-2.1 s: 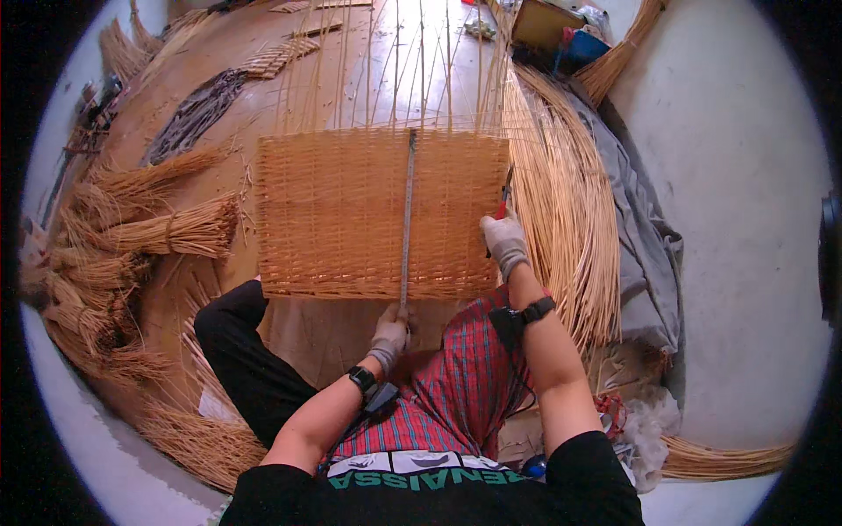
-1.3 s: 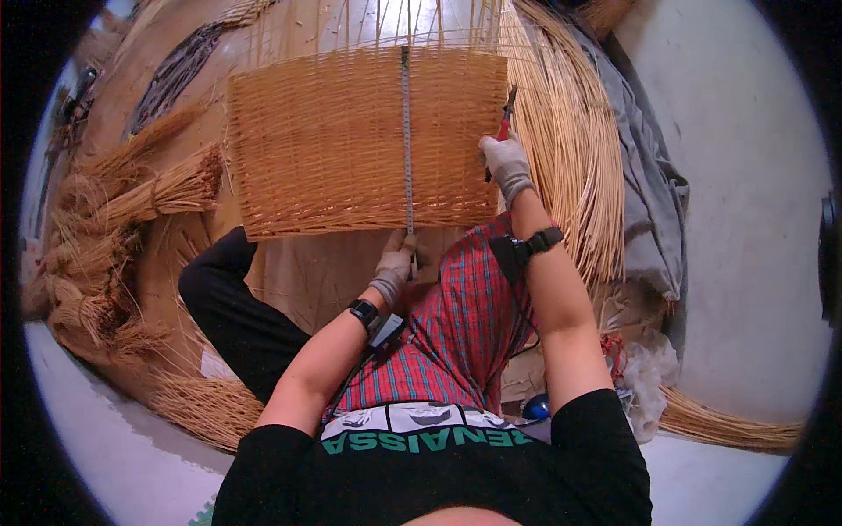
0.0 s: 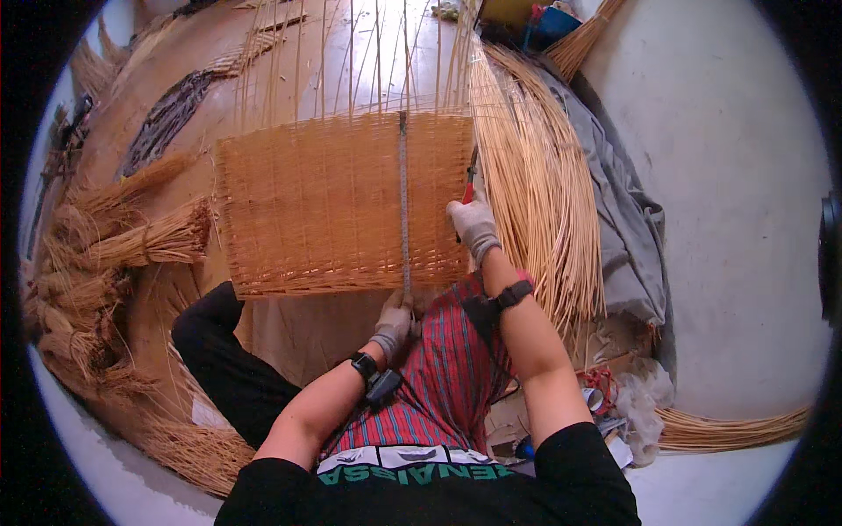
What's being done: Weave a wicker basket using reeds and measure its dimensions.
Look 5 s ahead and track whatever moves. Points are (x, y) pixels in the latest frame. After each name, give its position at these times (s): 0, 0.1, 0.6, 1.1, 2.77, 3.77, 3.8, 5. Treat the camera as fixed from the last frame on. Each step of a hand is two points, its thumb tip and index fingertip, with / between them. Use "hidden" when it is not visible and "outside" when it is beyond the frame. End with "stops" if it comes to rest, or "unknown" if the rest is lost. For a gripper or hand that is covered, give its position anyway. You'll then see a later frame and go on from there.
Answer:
woven wicker basket: (346, 206) (350, 205) (340, 207) (343, 224) (313, 263) (303, 247) (309, 247) (311, 239)
blue tape measure: (407, 279) (412, 277) (410, 278) (390, 271) (264, 242) hidden hidden hidden
red-handled pruning shears: (468, 188) (472, 189) (465, 180) (474, 214) (267, 205) (311, 165) (317, 160) (360, 166)
left hand: (408, 295)/(410, 294) (416, 293)/(418, 294) (412, 294)/(412, 292) (390, 293)/(392, 295) (253, 230)/(250, 198) (380, 201)/(379, 185) (389, 206)/(387, 191) (425, 197)/(423, 178)
right hand: (453, 203)/(466, 195) (456, 203)/(468, 196) (446, 200)/(462, 186) (456, 230)/(458, 221) (276, 215)/(273, 198) (325, 141)/(319, 133) (331, 141)/(325, 132) (384, 139)/(379, 133)

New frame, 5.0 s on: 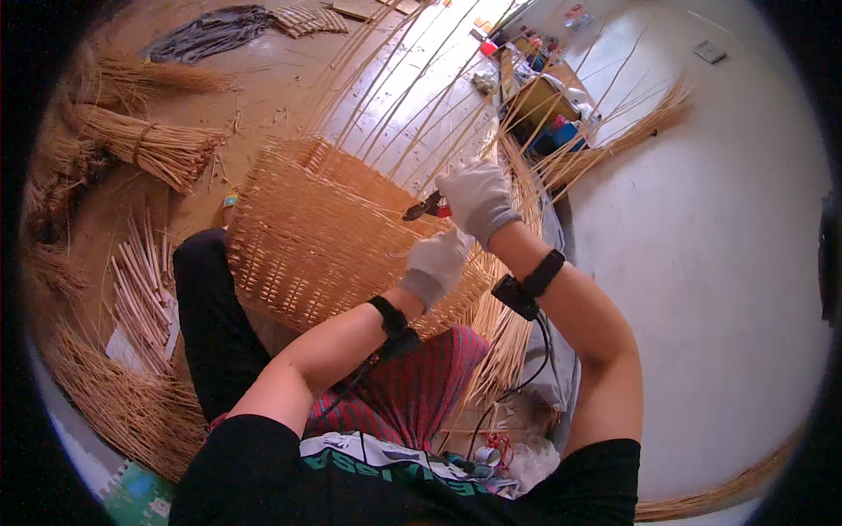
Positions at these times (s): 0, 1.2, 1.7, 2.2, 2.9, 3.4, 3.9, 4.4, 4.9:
woven wicker basket: (349, 239) (398, 274) (372, 262) (376, 247) (373, 220) stops
blue tape measure: hidden (312, 295) (348, 261) (378, 225) (331, 327) (332, 328) (341, 325) (357, 339) (353, 338)
red-handled pruning shears: (429, 206) (302, 316) (467, 317) (459, 280) (474, 247) (475, 243) (468, 251) stops
left hand: (457, 251)/(459, 236) (343, 339)/(332, 260) (350, 261)/(361, 255) (391, 180)/(397, 188) (339, 296)/(338, 298) (341, 299)/(340, 296) (349, 301)/(352, 307) (367, 311)/(367, 318) (363, 311)/(360, 312)
right hand: (458, 198)/(455, 191) (294, 345)/(290, 325) (447, 318)/(465, 312) (452, 280)/(473, 277) (465, 254)/(482, 246) (467, 254)/(484, 245) (466, 261)/(479, 249) (468, 260)/(484, 250) (463, 255)/(481, 245)

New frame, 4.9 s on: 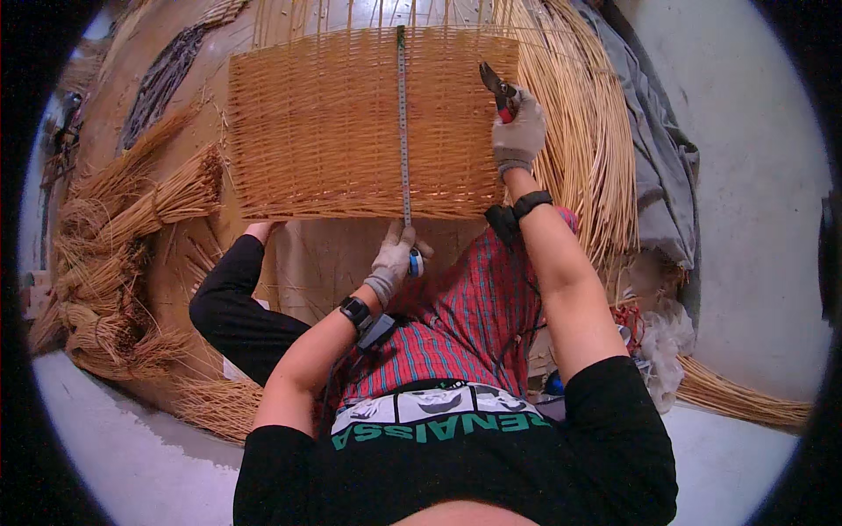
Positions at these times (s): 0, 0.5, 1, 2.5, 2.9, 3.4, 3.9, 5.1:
woven wicker basket: (371, 128) (370, 123) (370, 125) (362, 172) (362, 172) (362, 172) (362, 172) (349, 163)
blue tape measure: (414, 259) (408, 259) (415, 258) hidden (294, 181) (292, 177) hidden hidden
red-handled pruning shears: (501, 96) (500, 100) (500, 97) (427, 235) (408, 181) (387, 170) (498, 78) (458, 97)
left hand: (411, 226)/(414, 226) (404, 224)/(412, 230) (412, 225)/(417, 228) (375, 100)/(377, 94) (285, 121)/(293, 133) (270, 119)/(286, 140) (540, 141)/(540, 115) (543, 123)/(542, 112)
right hand: (501, 110)/(517, 89) (501, 116)/(515, 92) (506, 114)/(518, 91) (419, 259)/(439, 222) (409, 217)/(443, 164) (404, 193)/(410, 148) (527, 47)/(517, 45) (487, 103)/(496, 82)

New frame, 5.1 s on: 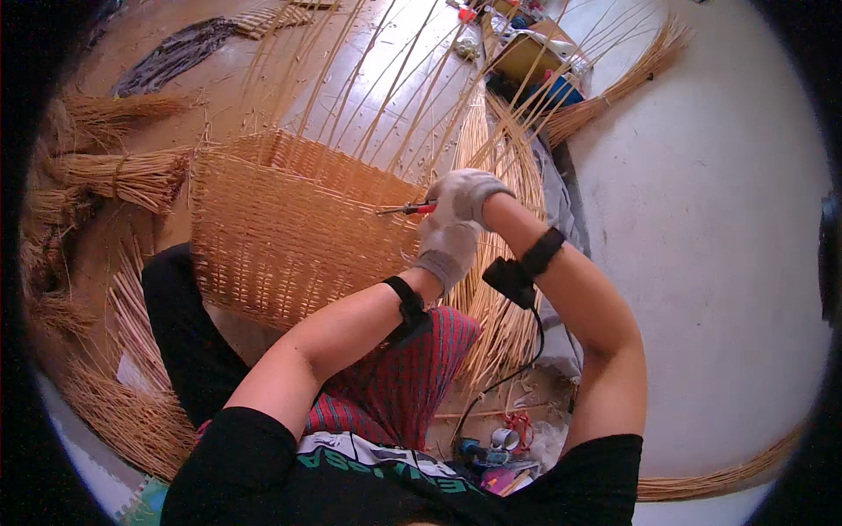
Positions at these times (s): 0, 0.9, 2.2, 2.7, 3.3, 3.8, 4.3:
woven wicker basket: (305, 230) (331, 240) (331, 240) (331, 240) (320, 244) stops
blue tape measure: hidden hidden (232, 250) (134, 434) hidden hidden hidden
red-handled pruning shears: (412, 208) (475, 211) (461, 355) hidden hidden hidden hidden
left hand: (469, 244)/(470, 235) (547, 325)/(554, 313) (249, 204)/(254, 191) (134, 424)/(123, 423) (379, 260)/(400, 232) (394, 259)/(413, 224) (391, 267)/(406, 239)
right hand: (433, 220)/(444, 204) (497, 228)/(509, 197) (446, 354)/(462, 357) (428, 362)/(434, 362) (429, 258)/(455, 236) (410, 250)/(442, 232) (423, 259)/(450, 241)

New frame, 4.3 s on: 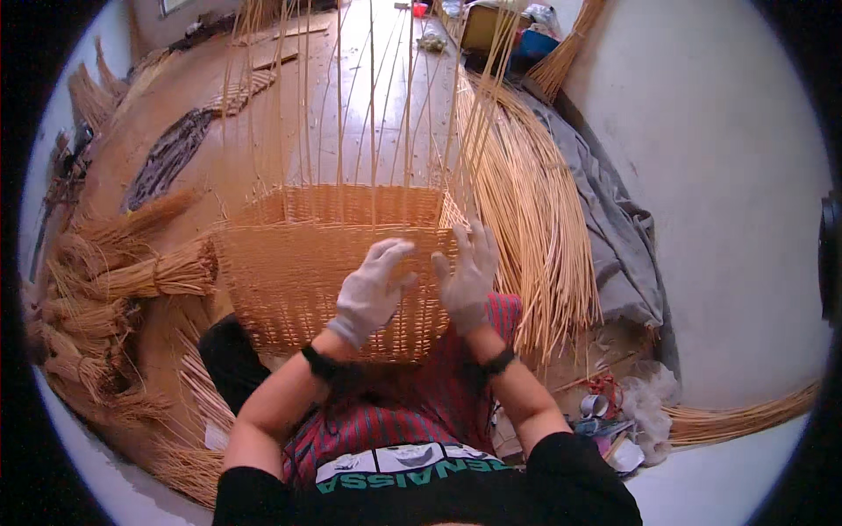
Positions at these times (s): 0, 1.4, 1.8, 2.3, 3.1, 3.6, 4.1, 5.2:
woven wicker basket: (342, 272) (342, 272) (342, 272) (341, 272) (337, 264) (353, 271) (356, 232) (358, 211)
blue tape measure: hidden (359, 232) (354, 230) (384, 225) (346, 270) (281, 302) (342, 306) hidden
left hand: (406, 273)/(410, 243) (206, 233)/(208, 238) (199, 221)/(199, 236) (196, 250)/(204, 248) (318, 340)/(265, 321) (336, 353)/(287, 341) (317, 282)/(300, 271) (323, 366)/(327, 360)
right hand: (434, 256)/(454, 231) (484, 227)/(497, 226) (480, 234)/(491, 230) (477, 245)/(481, 244) (418, 274)/(421, 269) (351, 321)/(353, 334) (399, 328)/(393, 336) (453, 412)/(455, 415)

